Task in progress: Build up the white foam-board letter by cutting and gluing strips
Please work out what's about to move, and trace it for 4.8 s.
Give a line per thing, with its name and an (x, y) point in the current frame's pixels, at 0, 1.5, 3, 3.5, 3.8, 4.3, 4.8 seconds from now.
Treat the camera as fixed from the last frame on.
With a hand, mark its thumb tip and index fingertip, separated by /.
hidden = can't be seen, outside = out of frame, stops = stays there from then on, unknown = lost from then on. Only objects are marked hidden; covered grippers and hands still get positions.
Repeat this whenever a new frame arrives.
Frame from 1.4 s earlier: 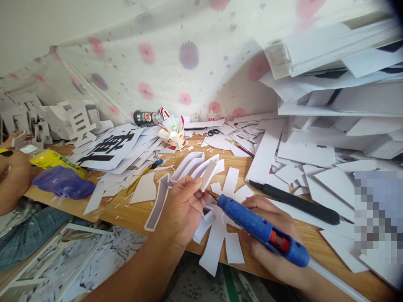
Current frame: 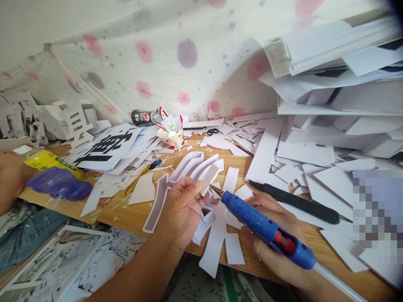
blue hot glue gun: (267, 228) (268, 228) (270, 221) (257, 234) (259, 234) (275, 224) (278, 223)
right hand: (247, 226)/(245, 230) (249, 225)/(247, 229) (247, 220)/(242, 222) (243, 232)/(240, 236) (244, 231)/(253, 240) (249, 218)/(246, 224) (255, 213)/(259, 227)

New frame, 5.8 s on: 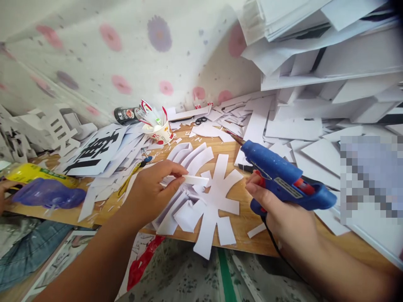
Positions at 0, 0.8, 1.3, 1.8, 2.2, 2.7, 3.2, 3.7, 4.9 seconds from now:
blue hot glue gun: (285, 177) (292, 172) (291, 173) (290, 173) (287, 173) (284, 171) (282, 170) (280, 170) (214, 170)
short white foam strip: (195, 180) hidden hidden (206, 194) (203, 193) (205, 191) (203, 193) (202, 195) (198, 186)
left hand: (184, 179)/(186, 177) (204, 186)/(202, 195) (206, 185)/(203, 191) (205, 187)/(203, 191) (201, 188)/(203, 190) (207, 185)/(199, 195) (203, 186)/(198, 197) (200, 189)/(204, 191) (193, 186)/(192, 191)
right hand: (248, 184)/(250, 185) (254, 177)/(253, 179) (253, 177)/(253, 182) (251, 178)/(252, 183) (249, 178)/(251, 181) (250, 178)/(250, 180) (248, 177)/(249, 180) (246, 175)/(248, 182) (202, 184)/(207, 183)

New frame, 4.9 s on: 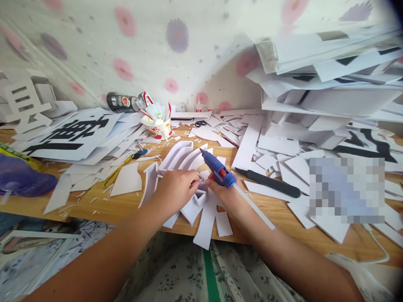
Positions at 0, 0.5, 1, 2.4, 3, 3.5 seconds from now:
blue hot glue gun: (219, 169) (229, 171) (230, 201) (227, 202) (227, 200) (249, 193)
right hand: (206, 180)/(210, 180) (214, 179)/(217, 181) (226, 210)/(231, 213) (226, 209)/(236, 216) (223, 209)/(229, 213) (234, 202)/(237, 204)

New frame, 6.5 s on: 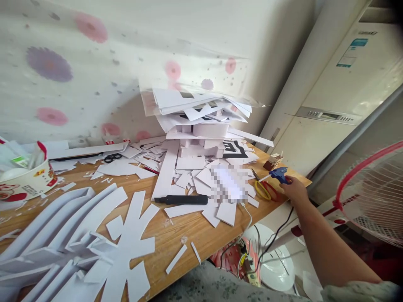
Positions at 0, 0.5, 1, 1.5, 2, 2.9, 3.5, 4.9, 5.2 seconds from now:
white foam-board letter: (85, 249) (85, 249) (84, 256) (83, 261) (86, 261) (97, 249) (99, 250) hidden (36, 289)
black utility knife: (182, 200) (182, 200) (176, 205) (195, 204) stops
right hand: (279, 175)/(282, 179) (278, 175)/(281, 175) (161, 208)/(158, 207) (137, 242)/(141, 245) (149, 230)/(145, 228) (152, 235)/(144, 236) (152, 237)/(143, 241) (154, 199)/(150, 200) (146, 214)/(141, 217)

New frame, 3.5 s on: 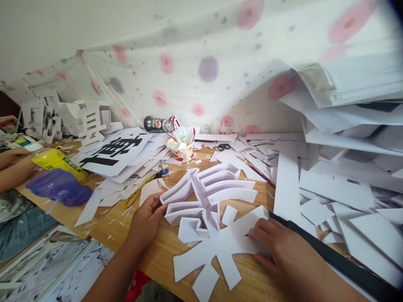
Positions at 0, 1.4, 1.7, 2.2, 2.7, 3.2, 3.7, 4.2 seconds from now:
white foam-board letter: (210, 216) hidden (184, 218) (198, 207) (197, 208) (197, 208) (197, 208) (203, 205)
black utility knife: (334, 259) (334, 259) (334, 259) (334, 259) (315, 241) (332, 210) (347, 231) (347, 231)
long white foam strip: (287, 180) (287, 180) (287, 180) (287, 180) (287, 180) (287, 180) (282, 170) (291, 166)
right hand: (262, 253)/(250, 247) (281, 216)/(276, 215) (270, 229)/(262, 228) (266, 231)/(267, 242) (312, 243)/(307, 230) (312, 201)/(310, 189) (280, 205)/(278, 202) (312, 217)/(296, 179)

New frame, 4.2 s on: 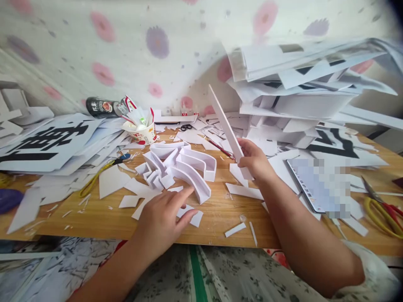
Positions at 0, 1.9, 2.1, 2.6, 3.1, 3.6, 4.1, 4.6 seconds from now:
long white foam strip: (229, 133) (159, 212) (158, 211) (150, 211) (151, 209) (156, 209) (147, 217) (128, 229)
left hand: (193, 206)/(193, 190) (132, 231)/(130, 240) (146, 226)/(145, 232) (167, 214)/(165, 220) (168, 212)/(165, 219) (170, 210)/(166, 217) (163, 214)/(167, 218) (163, 215)/(170, 215)
right hand: (239, 163)/(232, 142) (203, 200)/(204, 200) (199, 200)/(203, 202) (197, 198)/(203, 201) (199, 197)/(203, 197) (201, 195)/(205, 199) (214, 188)/(215, 190) (245, 159)/(250, 152)

